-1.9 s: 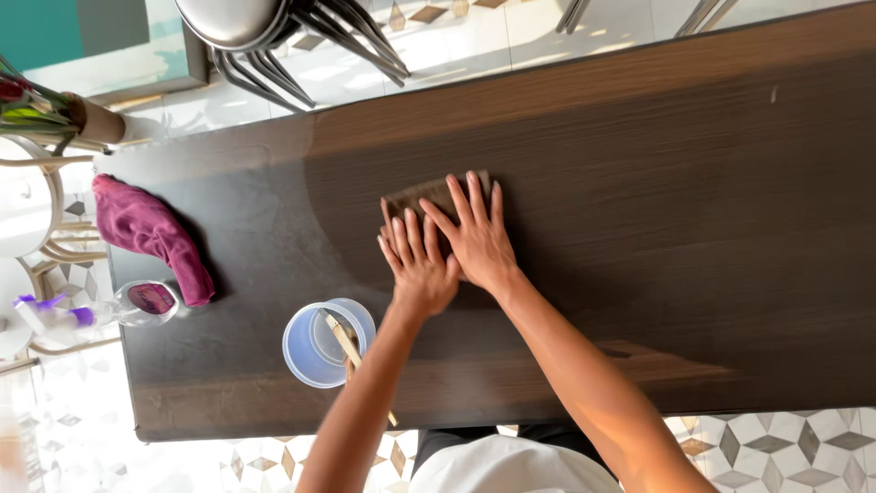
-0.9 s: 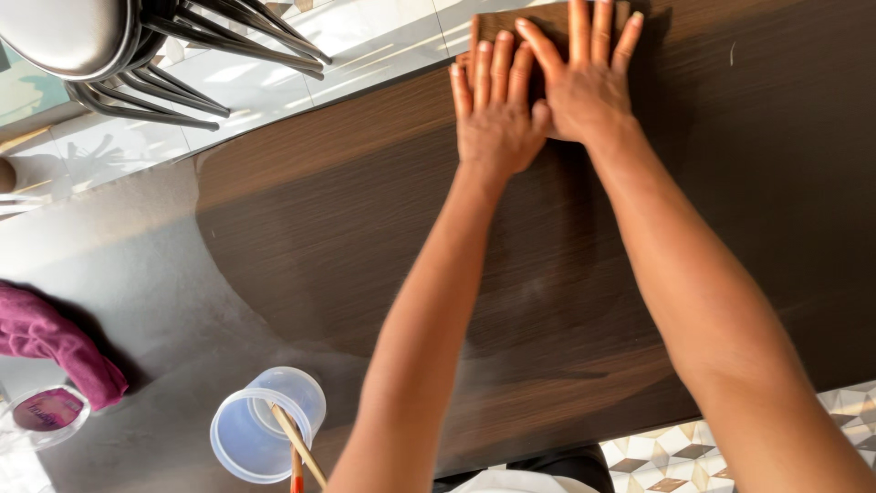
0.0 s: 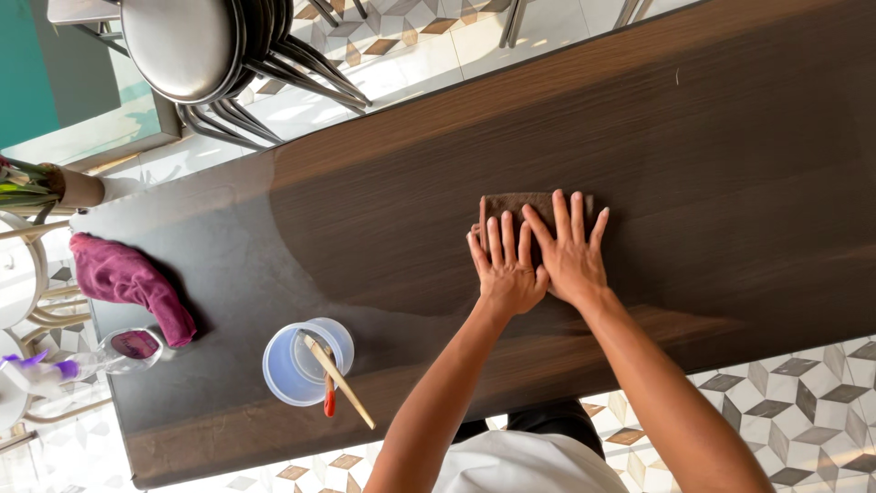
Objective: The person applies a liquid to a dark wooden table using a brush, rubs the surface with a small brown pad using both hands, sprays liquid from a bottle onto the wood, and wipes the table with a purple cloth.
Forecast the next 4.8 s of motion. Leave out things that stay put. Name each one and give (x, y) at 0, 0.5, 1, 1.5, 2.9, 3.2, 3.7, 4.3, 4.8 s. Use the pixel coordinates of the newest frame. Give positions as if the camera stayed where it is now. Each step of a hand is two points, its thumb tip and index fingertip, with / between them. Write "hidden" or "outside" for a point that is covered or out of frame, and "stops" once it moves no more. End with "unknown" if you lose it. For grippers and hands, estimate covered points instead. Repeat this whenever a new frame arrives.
folded brown cloth pad: (534, 222) (564, 77) (544, 179) (413, 209) (430, 238) (375, 219) (339, 145) (471, 180) (408, 231)
left hand: (542, 268)/(524, 221) (567, 129)/(556, 83) (545, 227)/(533, 184) (435, 245)/(392, 219) (435, 285)/(413, 245) (387, 260)/(356, 225) (354, 183)/(322, 151) (477, 224)/(461, 185) (422, 273)/(393, 242)
right hand: (543, 267)/(528, 209) (567, 139)/(564, 68) (547, 232)/(541, 168) (436, 242)/(398, 201) (446, 292)/(424, 231) (397, 263)/(363, 210) (372, 186)/(327, 141) (487, 232)/(472, 175) (425, 273)/(395, 225)

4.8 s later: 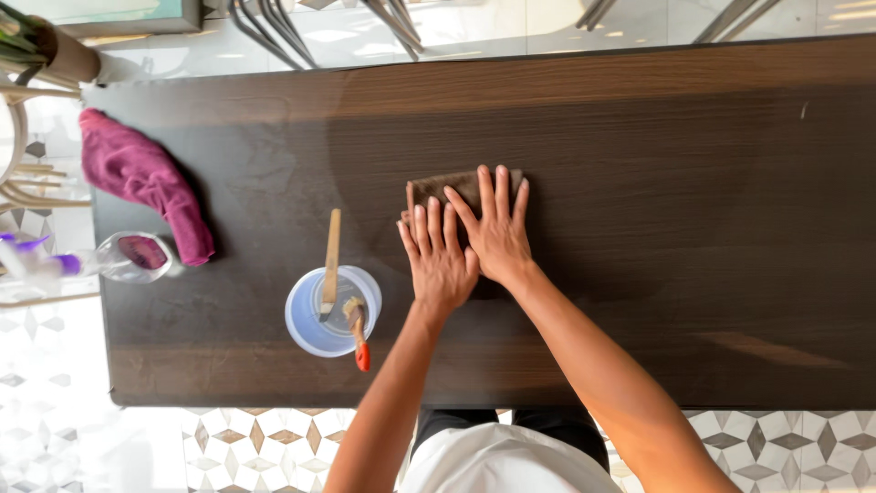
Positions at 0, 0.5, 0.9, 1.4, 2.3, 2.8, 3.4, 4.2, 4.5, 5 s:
folded brown cloth pad: (463, 199) (576, 65) (653, 157) (469, 216) (690, 95) (497, 227) (556, 46) (539, 229) (434, 165) (432, 143)
left hand: (469, 247)/(446, 207) (573, 118)/(557, 64) (645, 206)/(644, 157) (472, 257)/(451, 222) (679, 158)/(678, 105) (502, 279)/(482, 237) (561, 105)/(539, 47) (539, 279)/(523, 235) (452, 212)/(423, 177) (448, 200)/(418, 161)
right hand: (467, 247)/(450, 190) (573, 124)/(567, 51) (638, 214)/(658, 148) (471, 261)/(459, 205) (664, 157)/(693, 91) (497, 287)/(488, 218) (555, 115)/(551, 33) (536, 274)/(528, 216) (453, 201)/(422, 154) (445, 183)/(421, 132)

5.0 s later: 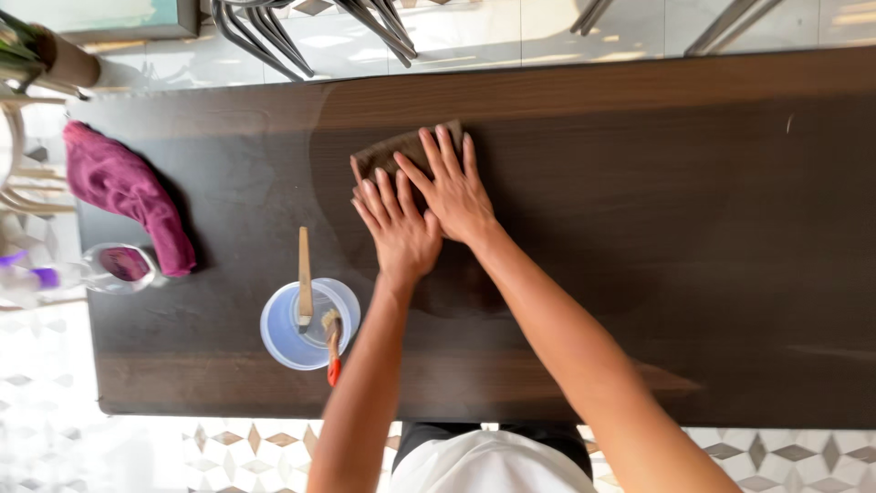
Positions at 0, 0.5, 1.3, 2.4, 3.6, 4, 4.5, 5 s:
folded brown cloth pad: (411, 162) (569, 209) (677, 122) (476, 442) (65, 485) (170, 376) stops
clear spray bottle with purple nozzle: (88, 271) (88, 271) (88, 271) (88, 271) (88, 271) (88, 271) (114, 275) (237, 417)
left hand: (427, 217)/(396, 179) (575, 258)/(553, 210) (659, 183)/(662, 131) (450, 451)/(438, 406) (91, 432)/(104, 407) (168, 364)/(137, 357) (144, 268)/(116, 262) (311, 421)/(277, 396)
right hand: (425, 201)/(399, 151) (572, 259)/(563, 194) (645, 185)/(679, 115) (487, 414)/(490, 392) (492, 387)/(493, 354) (486, 366)/(498, 341) (437, 372)/(449, 342) (294, 460)/(287, 376)

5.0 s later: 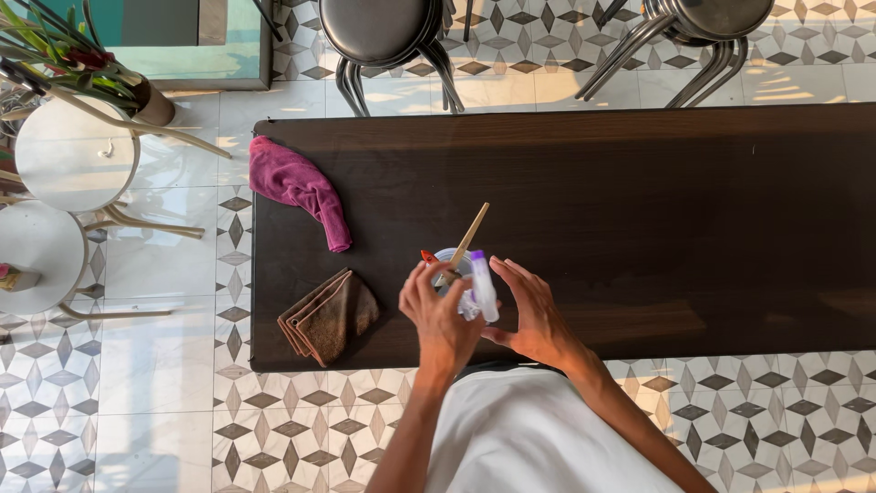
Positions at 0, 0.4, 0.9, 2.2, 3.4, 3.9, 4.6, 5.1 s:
clear spray bottle with purple nozzle: (469, 288) (571, 300) (612, 298) (584, 300) (598, 306) (611, 319) (627, 320) (633, 333)
clear plastic cup with two brushes: (449, 270) (449, 270) (449, 270) (449, 270) (374, 272) stops
left hand: (491, 308)/(475, 287) (354, 421)/(389, 325) outside/(201, 425) (385, 236)/(360, 217) (370, 308)/(387, 315) (455, 318)/(449, 324) (447, 320)/(442, 323) (447, 318)/(440, 321)
right hand: (483, 332)/(497, 264) (557, 300)/(572, 262) (613, 282)/(625, 265) (570, 294)/(569, 283) (582, 307)/(584, 288) (593, 307)/(592, 293) (614, 307)/(618, 292) (620, 313)/(628, 300)

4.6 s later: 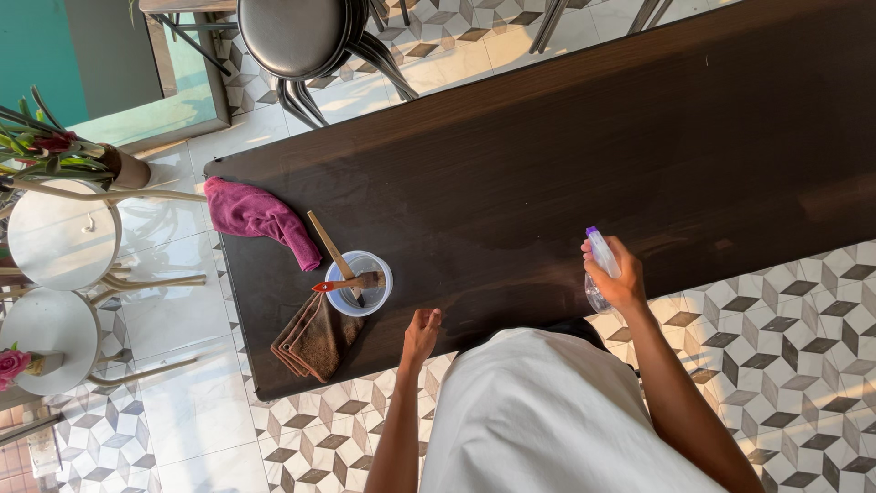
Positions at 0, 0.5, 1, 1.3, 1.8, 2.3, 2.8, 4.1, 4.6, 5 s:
clear spray bottle with purple nozzle: (600, 270) (611, 280) (629, 280) (628, 285) (646, 281) (635, 290) (633, 282) (638, 287) (650, 276) (669, 248)
left hand: (437, 310)/(436, 314) (438, 309)/(435, 313) (437, 310)/(435, 313) (439, 309)/(435, 313) (439, 310)/(435, 313) (439, 311)/(436, 315) (441, 312)/(435, 316) (441, 313)/(438, 318) (444, 312)/(441, 319) (455, 313)/(452, 319)
right hand: (588, 260)/(589, 243) (597, 264)/(603, 248) (619, 266)/(625, 255) (621, 267)/(633, 253) (642, 264)/(655, 246) (625, 276)/(647, 260) (629, 265)/(646, 251) (628, 270)/(649, 262) (631, 264)/(637, 255) (631, 255)/(638, 238)

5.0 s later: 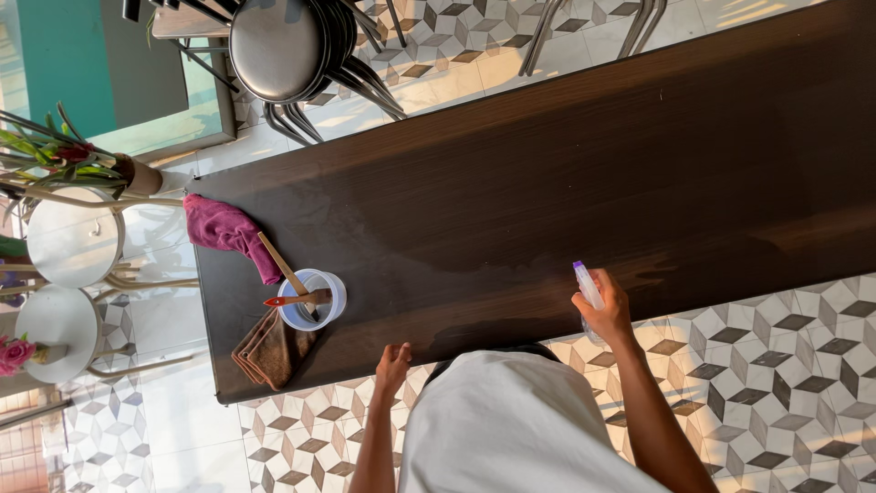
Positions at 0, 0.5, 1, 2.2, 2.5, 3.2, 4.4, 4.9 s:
purple cloth: (230, 231) (230, 231) (230, 231) (252, 219) (264, 215) (316, 246) (476, 161) (471, 228)
clear spray bottle with purple nozzle: (590, 297) (608, 290) (555, 301) (182, 303) (186, 316) stops
left hand: (408, 340)/(407, 345) (407, 337)/(404, 343) (401, 335)/(401, 334) (263, 303)/(244, 304) (279, 327)/(249, 329) (260, 286)/(199, 252) (449, 203)/(452, 193) (497, 272)/(458, 265)
right hand: (575, 294)/(584, 277) (589, 289)/(599, 274) (554, 292)/(560, 286) (288, 279)/(282, 265) (310, 273)/(312, 265) (286, 304)/(268, 238) (530, 190)/(530, 177) (474, 228)/(474, 197)

